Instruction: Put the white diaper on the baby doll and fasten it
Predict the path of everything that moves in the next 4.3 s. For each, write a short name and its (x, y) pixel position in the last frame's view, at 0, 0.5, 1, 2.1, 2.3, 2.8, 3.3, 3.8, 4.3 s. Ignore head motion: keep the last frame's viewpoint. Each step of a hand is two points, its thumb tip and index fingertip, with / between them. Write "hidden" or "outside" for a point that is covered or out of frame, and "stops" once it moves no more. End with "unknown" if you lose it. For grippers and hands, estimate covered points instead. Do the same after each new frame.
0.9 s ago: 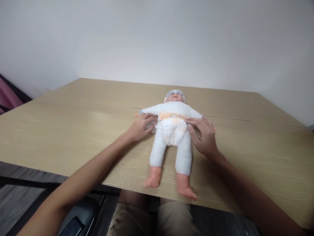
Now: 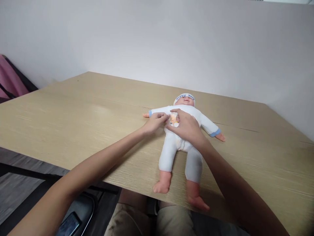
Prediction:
white diaper: (178, 132) (180, 132) (180, 133) (187, 129) (187, 128) (186, 126) (186, 128) stops
left hand: (171, 114)/(164, 123) (174, 117)/(170, 115) (175, 117)/(171, 118) (182, 140)/(173, 141) (180, 139)/(173, 141) (178, 137)/(174, 139) (178, 136)/(170, 129) (178, 136)/(173, 132) (178, 133)/(174, 133)
right hand: (168, 124)/(171, 112) (176, 117)/(173, 111) (183, 116)/(178, 111) (184, 141)/(186, 144) (184, 143)/(185, 143) (183, 145)/(185, 141) (189, 140)/(196, 135) (188, 140)/(189, 140) (186, 143)/(188, 140)

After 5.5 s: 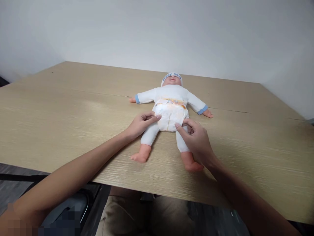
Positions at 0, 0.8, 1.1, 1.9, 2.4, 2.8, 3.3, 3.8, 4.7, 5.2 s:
baby doll in white outfit: (170, 111) (170, 111) (170, 111) (169, 114) outside outside outside outside outside outside
white diaper: (170, 116) (170, 116) (170, 116) (170, 116) (170, 116) (170, 116) outside outside outside outside
left hand: (162, 116)/(160, 120) (161, 115)/(158, 119) (150, 105)/(153, 115) (157, 107)/(150, 99) outside/(136, 228) outside outside outside outside outside
right hand: (177, 124)/(179, 128) (179, 122)/(180, 125) (196, 113)/(187, 123) (187, 108)/(191, 104) (221, 207)/(208, 180) unknown

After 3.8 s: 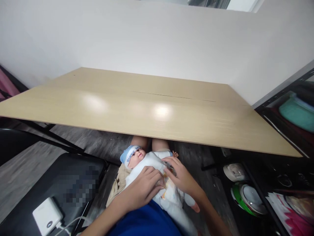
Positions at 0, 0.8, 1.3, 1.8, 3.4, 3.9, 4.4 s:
baby doll in white outfit: (157, 180) (156, 179) (156, 180) (151, 182) (150, 184) (148, 184) (147, 183)
white diaper: (170, 188) (180, 192) (185, 202) (169, 158) hidden hidden hidden
left hand: (161, 187)/(161, 187) (179, 188)/(180, 177) (180, 186)/(182, 174) (174, 196)/(179, 183) (175, 202)/(177, 186) stops
right hand: (165, 168)/(161, 162) (180, 198)/(185, 208) (184, 199)/(183, 194) (171, 160)/(171, 160) unknown

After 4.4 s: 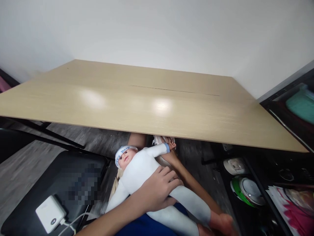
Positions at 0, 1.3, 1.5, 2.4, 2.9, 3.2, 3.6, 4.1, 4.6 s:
baby doll in white outfit: (150, 182) (145, 188) (165, 191) (167, 133) (164, 122) (163, 108) (164, 99) (165, 93) (164, 93)
left hand: (178, 201)/(182, 184) outside (111, 209)/(100, 222) (145, 122)/(148, 112) (145, 111)/(137, 111) (148, 100)/(139, 100) (150, 92)/(142, 91) (151, 87)/(143, 84) (151, 87)/(145, 84)

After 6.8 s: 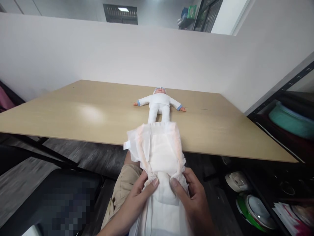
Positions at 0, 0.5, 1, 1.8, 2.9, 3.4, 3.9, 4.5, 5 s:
baby doll in white outfit: (159, 106) (159, 106) (159, 106) (159, 106) (162, 96) (161, 95) (159, 103) stops
white diaper: (161, 174) (159, 168) (157, 168) (158, 158) (158, 137) (158, 129) (158, 118) stops
left hand: (157, 180)/(160, 169) (155, 166)/(159, 164) (155, 170)/(157, 167) (149, 128)/(167, 125) (170, 99)/(170, 96) (170, 95)/(169, 95) (167, 114)/(169, 108) (144, 127)/(151, 122) (143, 128)/(152, 122)
right hand: (171, 179)/(171, 175) (169, 167)/(175, 160) (153, 152)/(153, 138) (153, 151)/(153, 138) (152, 120)/(153, 114) unknown

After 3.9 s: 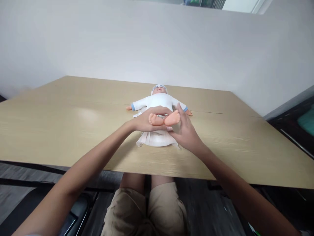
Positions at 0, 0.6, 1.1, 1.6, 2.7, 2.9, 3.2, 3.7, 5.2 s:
white diaper: (158, 137) (158, 137) (158, 137) (158, 137) (160, 109) (159, 109) (159, 115) (160, 120) (161, 122)
left hand: (172, 130)/(174, 118) (140, 142)/(149, 135) (138, 141)/(150, 134) (140, 140)/(150, 139) (154, 96)/(152, 99) (154, 96)/(151, 99) (154, 102)/(151, 107) (151, 101)/(152, 99) (174, 123)/(171, 111)
right hand: (167, 125)/(177, 101) (181, 138)/(170, 136) (180, 139)/(170, 137) (183, 134)/(171, 137) (170, 100)/(170, 103) (167, 101)/(167, 103) (168, 106)/(169, 109) (179, 116)/(179, 117) (170, 109)/(173, 115)

